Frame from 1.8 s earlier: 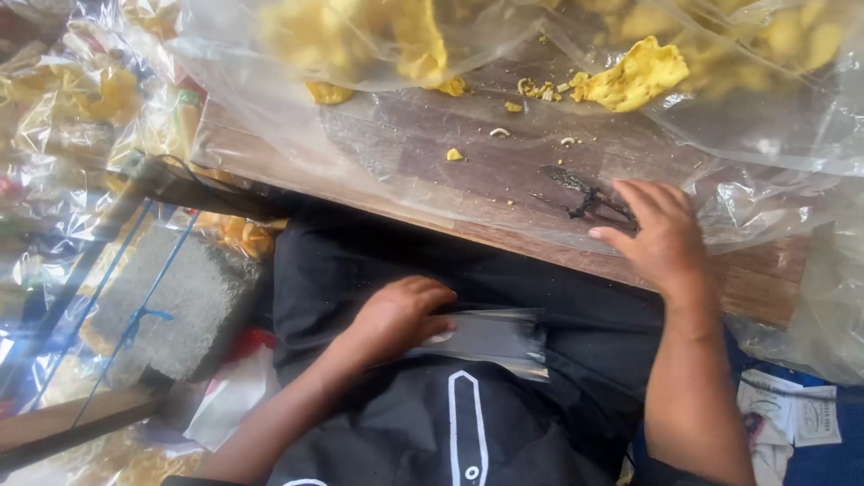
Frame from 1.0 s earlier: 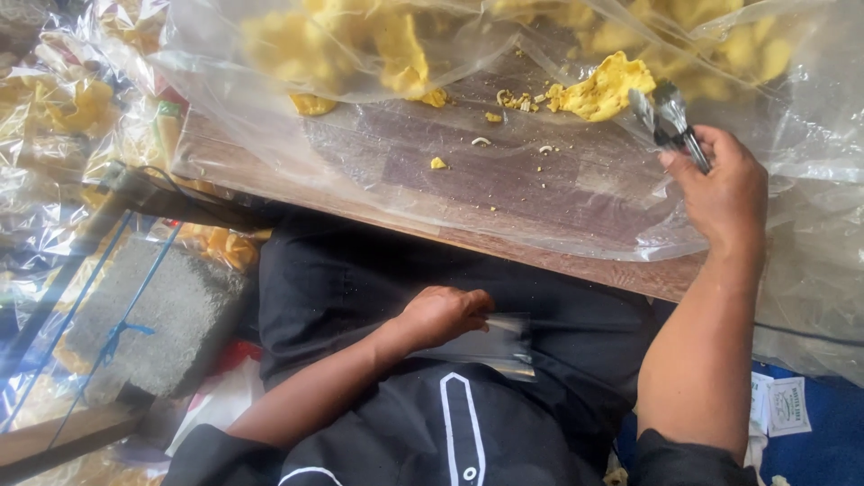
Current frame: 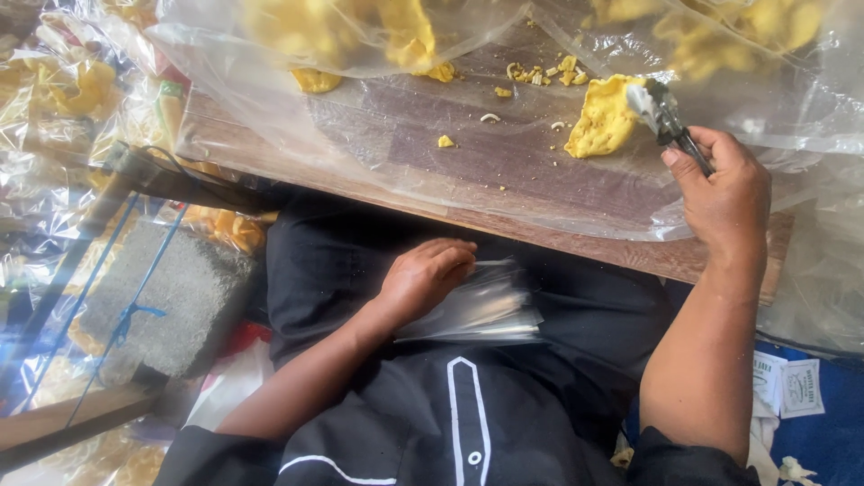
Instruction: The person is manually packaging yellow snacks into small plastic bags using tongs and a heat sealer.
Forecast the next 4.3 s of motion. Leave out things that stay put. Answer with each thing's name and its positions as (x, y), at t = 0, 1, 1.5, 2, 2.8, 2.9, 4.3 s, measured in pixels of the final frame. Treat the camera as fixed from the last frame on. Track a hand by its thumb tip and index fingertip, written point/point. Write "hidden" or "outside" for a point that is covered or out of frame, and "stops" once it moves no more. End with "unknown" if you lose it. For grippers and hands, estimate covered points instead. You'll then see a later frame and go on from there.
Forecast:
small metal tongs: (670, 127) (633, 136) (569, 166) (615, 170) (626, 121) (631, 124) (536, 170)
small clear plastic bag: (473, 283) (433, 231) (443, 226) (449, 239) (438, 236) (439, 236) (418, 242)
yellow cracker: (603, 116) (560, 124) (524, 195) (539, 98) (539, 98) (539, 98) (473, 156)
left hand: (469, 271)/(466, 260) (434, 220)/(432, 222) (438, 214)/(435, 210) (444, 235)/(441, 232) (433, 230)/(432, 223) (433, 230)/(431, 225) (435, 219)/(424, 209)
right hand: (670, 158)/(688, 134) (646, 167)/(647, 141) (579, 200)/(581, 161) (626, 192)/(633, 162) (645, 135)/(635, 140) (652, 135)/(640, 142) (548, 189)/(557, 163)

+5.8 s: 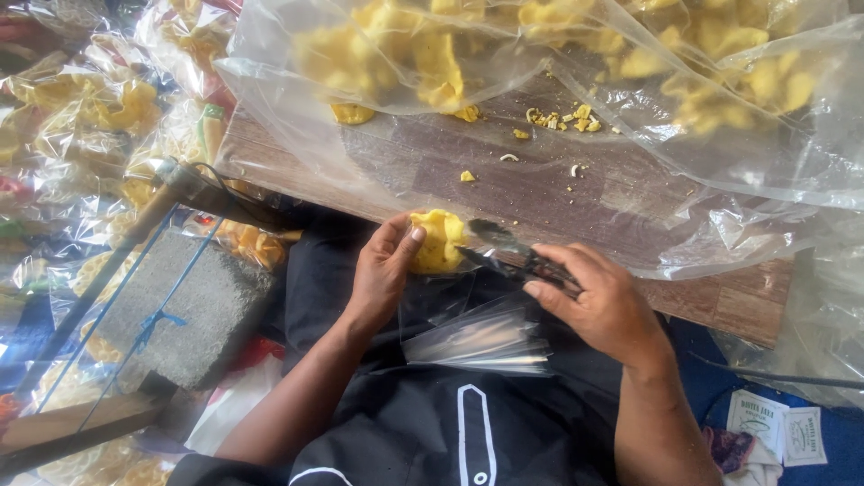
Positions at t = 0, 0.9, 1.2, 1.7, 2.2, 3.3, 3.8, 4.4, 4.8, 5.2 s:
small metal tongs: (524, 262) (505, 280) (590, 231) (488, 246) (550, 225) (554, 111) (459, 161) (584, 132) (552, 109) (602, 125)
small clear plastic bag: (435, 270) (442, 284) (440, 280) (432, 292) (460, 286) (383, 275) (398, 280) (411, 283) (414, 281) (417, 278)
yellow cracker: (436, 240) (441, 280) (434, 279) (429, 307) (478, 315) (396, 303) (405, 308) (416, 309) stops
curled yellow cracker: hidden hidden hidden hidden hidden (437, 63) (437, 63) (437, 63) (437, 63) (540, 87)
left hand: (429, 233)/(427, 211) (446, 262)/(450, 249) (423, 240)/(439, 243) (420, 224)/(440, 238) (465, 346)/(468, 279) (379, 311)/(383, 276) (396, 317)/(395, 275) (408, 317)/(407, 276) (411, 318)/(410, 275) (411, 316)/(416, 280)
right hand: (531, 284)/(535, 245) (527, 295)/(516, 272) (568, 276)/(578, 233) (477, 271)/(488, 251) (507, 258)/(514, 230) (568, 131)/(574, 89) (466, 176)/(467, 135) (582, 158)/(604, 124) (558, 127)/(573, 98) (607, 141)/(624, 113)

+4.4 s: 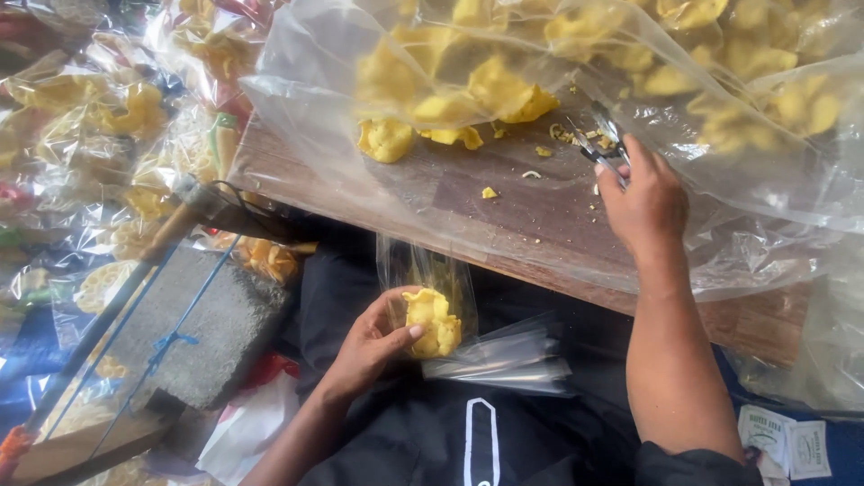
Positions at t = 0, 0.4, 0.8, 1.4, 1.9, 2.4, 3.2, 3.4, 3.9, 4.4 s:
small metal tongs: (603, 146) (573, 123) (621, 140) (673, 170) (662, 174) (676, 168) (638, 132) (611, 115) (681, 162) (545, 185)
small clear plastic bag: (427, 297) (430, 295) (433, 293) (458, 299) (455, 299) (457, 303) (454, 301) (455, 300) (449, 300) (456, 301)
yellow cracker: (431, 323) (435, 323) (438, 321) (460, 327) stops
curled yellow cracker: (513, 94) (513, 94) (584, 118) (637, 137) (645, 140) (629, 141) (574, 121) (549, 114) (573, 120) (573, 120)
left hand: (424, 332)/(421, 289) (427, 333)/(426, 289) (427, 331)/(431, 294) (449, 335)/(454, 296) stops
right hand: (600, 172)/(624, 138) (578, 142)/(593, 112) (627, 156)/(644, 128) (676, 195)/(695, 158) (670, 194)/(682, 180) (690, 187)/(699, 165) (645, 148)/(655, 128) (618, 136)/(629, 110) (689, 183)/(702, 180) (549, 195)/(557, 160)

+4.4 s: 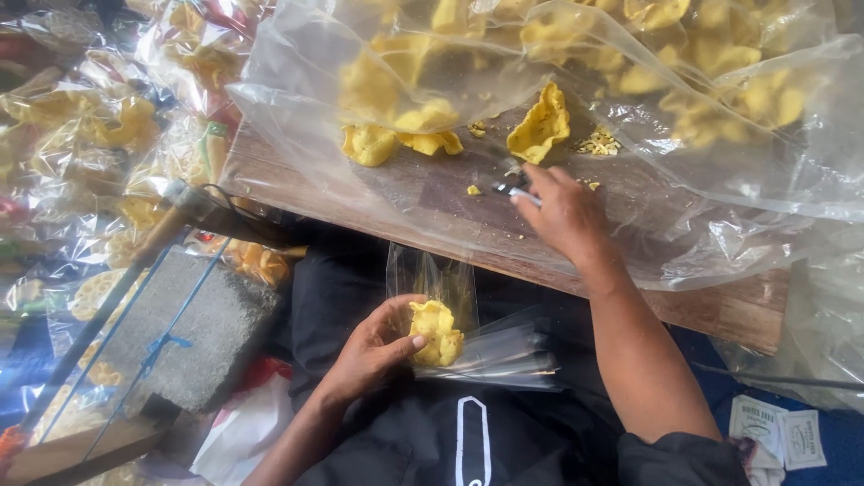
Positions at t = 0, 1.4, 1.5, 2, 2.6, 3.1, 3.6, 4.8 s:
small metal tongs: (516, 188) (583, 156) (575, 154) (650, 129) (554, 168) (560, 189) (557, 194) (559, 176)
curled yellow cracker: (539, 126) (538, 129) (534, 127) (612, 95) (529, 144) (527, 155) (526, 156) (534, 133)
right hand: (520, 197)/(526, 163) (602, 166)/(594, 166) (592, 163)/(584, 164) (658, 148)/(673, 128) (569, 193)/(570, 159) (580, 212)/(577, 181) (571, 214)/(573, 179) (556, 186)/(563, 204)

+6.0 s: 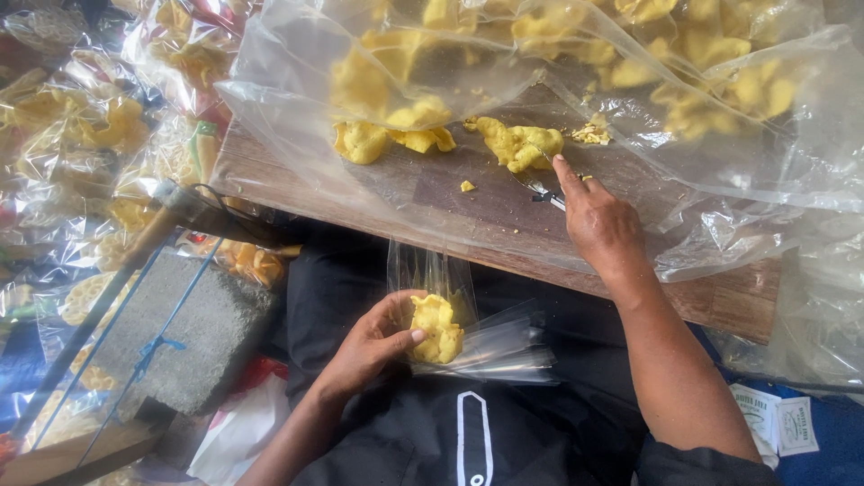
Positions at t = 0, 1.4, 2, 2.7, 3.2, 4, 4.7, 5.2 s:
small metal tongs: (548, 193) (613, 161) (609, 159) (605, 199) (592, 220) (552, 252) (470, 294) (580, 201)
small clear plastic bag: (431, 300) (428, 295) (422, 280) (438, 249) (441, 260) (449, 259) (430, 310) (400, 287)
yellow cracker: (435, 329) (434, 325) (426, 307) (427, 263) (429, 269) (427, 269) (422, 328) (408, 314)
curled yellow cracker: (518, 143) (579, 112) (579, 112) (539, 162) (504, 190) (485, 247) (430, 298) (391, 266)
left hand: (429, 337)/(428, 292) (419, 334)/(428, 294) (421, 321)/(414, 272) (408, 274)/(402, 240) (407, 278)/(399, 242) (420, 283)/(412, 248) (442, 332)/(439, 266) (412, 283)/(408, 246)
right hand: (570, 193)/(558, 158) (617, 178)/(629, 148) (607, 178)/(621, 166) (624, 229)/(618, 188) (606, 243)/(605, 199) (581, 270)/(569, 231) (498, 306)/(488, 278) (544, 273)/(534, 240)

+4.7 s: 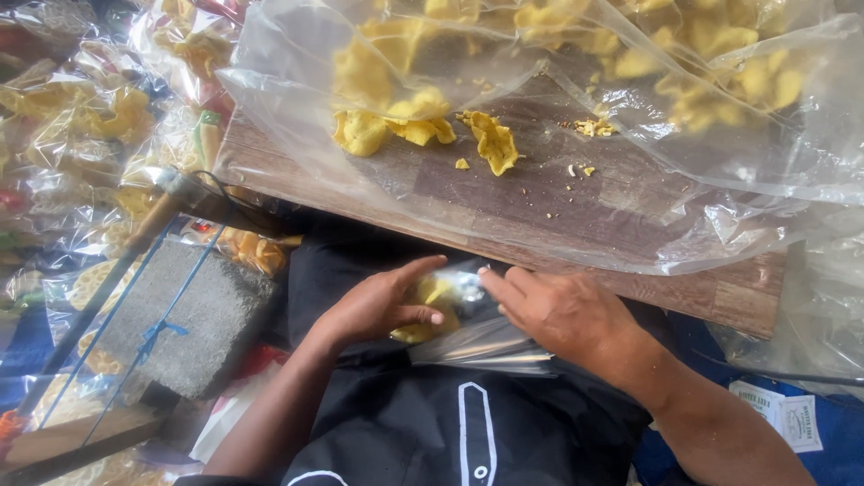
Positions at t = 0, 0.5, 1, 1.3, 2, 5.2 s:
small metal tongs: (473, 288) (585, 195) (593, 203) stops
small clear plastic bag: (432, 304) (403, 280) (392, 286) (385, 282) (376, 284) (430, 259)
yellow cracker: (424, 321) (410, 307) (399, 311) (392, 307) (387, 304) (444, 277)
curled yellow cracker: (432, 292) (394, 259) (381, 270) (369, 266) (361, 276) (418, 238)
left hand: (444, 325)/(442, 260) (414, 276)/(411, 239) (360, 254)/(371, 238) (347, 255)/(356, 235) (332, 250)/(350, 247) unknown
right hand: (500, 300)/(491, 272) (547, 267)/(537, 234) (399, 289)/(393, 254) (379, 281)/(377, 266) (378, 262)/(381, 237) (487, 186)/(481, 191)

